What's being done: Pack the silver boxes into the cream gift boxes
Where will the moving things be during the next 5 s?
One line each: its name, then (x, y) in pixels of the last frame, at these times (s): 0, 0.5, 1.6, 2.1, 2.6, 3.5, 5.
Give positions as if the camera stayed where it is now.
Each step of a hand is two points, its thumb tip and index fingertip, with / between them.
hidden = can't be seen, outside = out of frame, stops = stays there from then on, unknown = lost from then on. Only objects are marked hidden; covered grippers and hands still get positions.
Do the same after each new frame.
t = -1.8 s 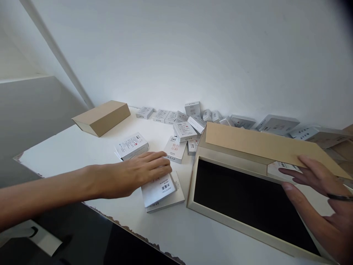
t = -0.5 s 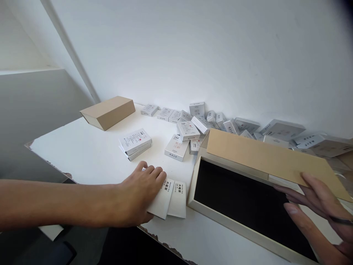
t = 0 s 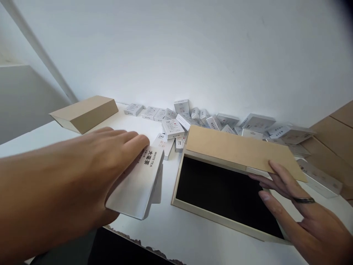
cream gift box with black lining: (232, 183) (239, 182) (238, 182) (237, 182) (236, 181) (235, 193) (227, 208)
silver tea box: (163, 194) (189, 186) hidden hidden hidden (190, 178) (203, 198)
silver tea box: (180, 196) (210, 193) hidden hidden hidden hidden (217, 224)
right hand: (264, 194)/(272, 160) (264, 190)/(273, 158) (261, 191)/(270, 158) (257, 190)/(267, 158) (257, 192)/(268, 158) (258, 191)/(271, 159) (270, 192)/(278, 164)

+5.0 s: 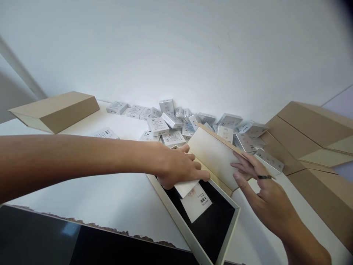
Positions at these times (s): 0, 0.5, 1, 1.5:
cream gift box with black lining: (205, 190) (207, 189) (205, 195) (211, 198)
silver tea box: (185, 183) (194, 199) (207, 218) (195, 205)
left hand: (170, 178)/(205, 182) (179, 200)/(205, 205) (216, 252)/(220, 216) (195, 228)/(206, 205)
right hand: (235, 172)/(241, 151) (234, 175)/(240, 153) (240, 158)/(237, 142) (245, 183)/(244, 164)

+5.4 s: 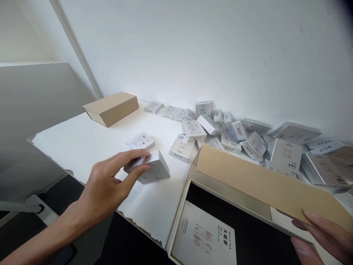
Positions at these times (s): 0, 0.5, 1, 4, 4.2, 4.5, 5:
cream gift box with black lining: hidden hidden hidden (251, 238) (260, 240) (255, 241) (251, 241)
silver tea box: (149, 166) (152, 164) hidden outside outside hidden hidden
silver tea box: (138, 143) (138, 143) (138, 143) hidden hidden outside outside

